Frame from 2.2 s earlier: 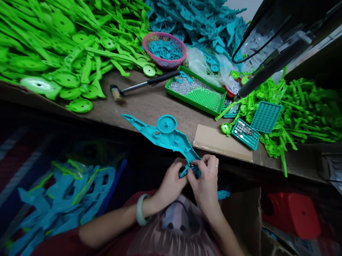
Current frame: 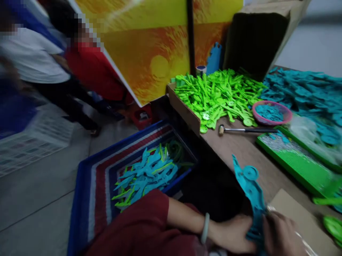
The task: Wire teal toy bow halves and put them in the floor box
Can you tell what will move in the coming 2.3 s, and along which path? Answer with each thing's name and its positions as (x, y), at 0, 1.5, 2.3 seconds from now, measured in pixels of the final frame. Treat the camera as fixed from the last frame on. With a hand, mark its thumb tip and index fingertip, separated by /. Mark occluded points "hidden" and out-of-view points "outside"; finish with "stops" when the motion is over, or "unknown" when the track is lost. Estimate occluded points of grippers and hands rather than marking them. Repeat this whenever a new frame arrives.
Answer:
teal toy bow half: (258, 210) (291, 229) (296, 236)
left hand: (257, 252)/(255, 237) (282, 234)/(287, 224) (289, 241)/(285, 225)

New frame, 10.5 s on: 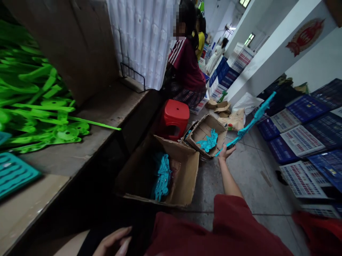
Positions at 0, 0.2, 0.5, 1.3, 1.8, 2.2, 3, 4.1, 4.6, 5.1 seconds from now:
teal toy bow half: (243, 132) (195, 119) (40, 208) hidden hidden hidden hidden hidden hidden hidden
right hand: (225, 141)/(231, 140) (196, 150)/(207, 140) (110, 236)/(120, 195) outside unknown

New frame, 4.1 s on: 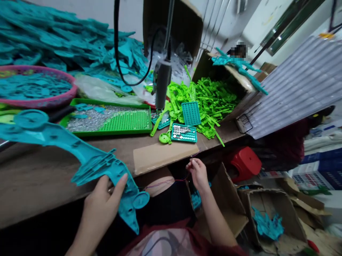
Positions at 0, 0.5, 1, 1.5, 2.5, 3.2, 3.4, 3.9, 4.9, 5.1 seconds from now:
teal toy bow half: (99, 165) (136, 158) hidden hidden (131, 174) (134, 186) (135, 186) (136, 186) stops
left hand: (127, 176)/(118, 187) (151, 178)/(155, 171) unknown
right hand: (193, 159)/(192, 161) (155, 174)/(157, 174) (146, 187)/(138, 177) (162, 182)/(155, 181) (157, 172)/(159, 176) (153, 194)/(154, 200) (152, 193)/(148, 199) (152, 196)/(146, 199) (148, 190)/(146, 194) (145, 192)/(141, 193)

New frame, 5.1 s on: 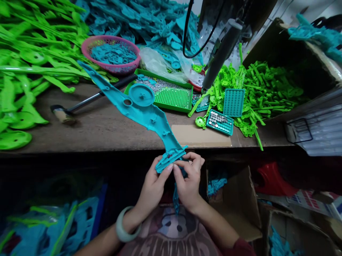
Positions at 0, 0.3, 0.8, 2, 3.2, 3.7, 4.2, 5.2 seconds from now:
teal toy bow half: (172, 155) (172, 154) (177, 151) (179, 148) (184, 153) hidden hidden (175, 153)
left hand: (171, 164)/(171, 160) (173, 162)/(173, 157) (175, 161)/(175, 155) (183, 157)/(183, 158) (185, 170)/(191, 167) unknown
right hand: (179, 165)/(175, 165) (175, 156)/(174, 152) (188, 142)/(188, 142) (178, 143)/(175, 146) (233, 153)/(228, 148) (235, 117)/(232, 117) (235, 121)/(231, 122) (229, 125)/(226, 125)

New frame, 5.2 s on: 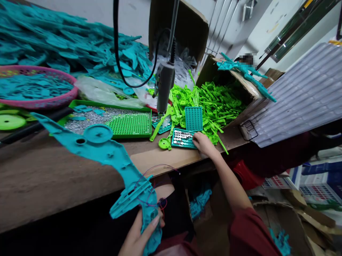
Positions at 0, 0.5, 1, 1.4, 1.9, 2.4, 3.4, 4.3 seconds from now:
teal toy bow half: (137, 191) (127, 167) (122, 169) (121, 173) (116, 176) (115, 173) (118, 175) (197, 185)
left hand: (157, 214)/(158, 208) (149, 201)/(151, 189) (143, 208)/(147, 181) (142, 214)/(149, 184) (138, 205)/(145, 185) (138, 203)/(147, 197) (131, 203)/(145, 184) (197, 218)/(198, 216)
right hand: (194, 140)/(192, 141) (192, 137)/(191, 138) (146, 204)/(142, 207) (143, 211)/(138, 214) (142, 206)/(133, 209) (185, 146)/(181, 146) (140, 209)/(133, 212) (197, 193)/(200, 178)

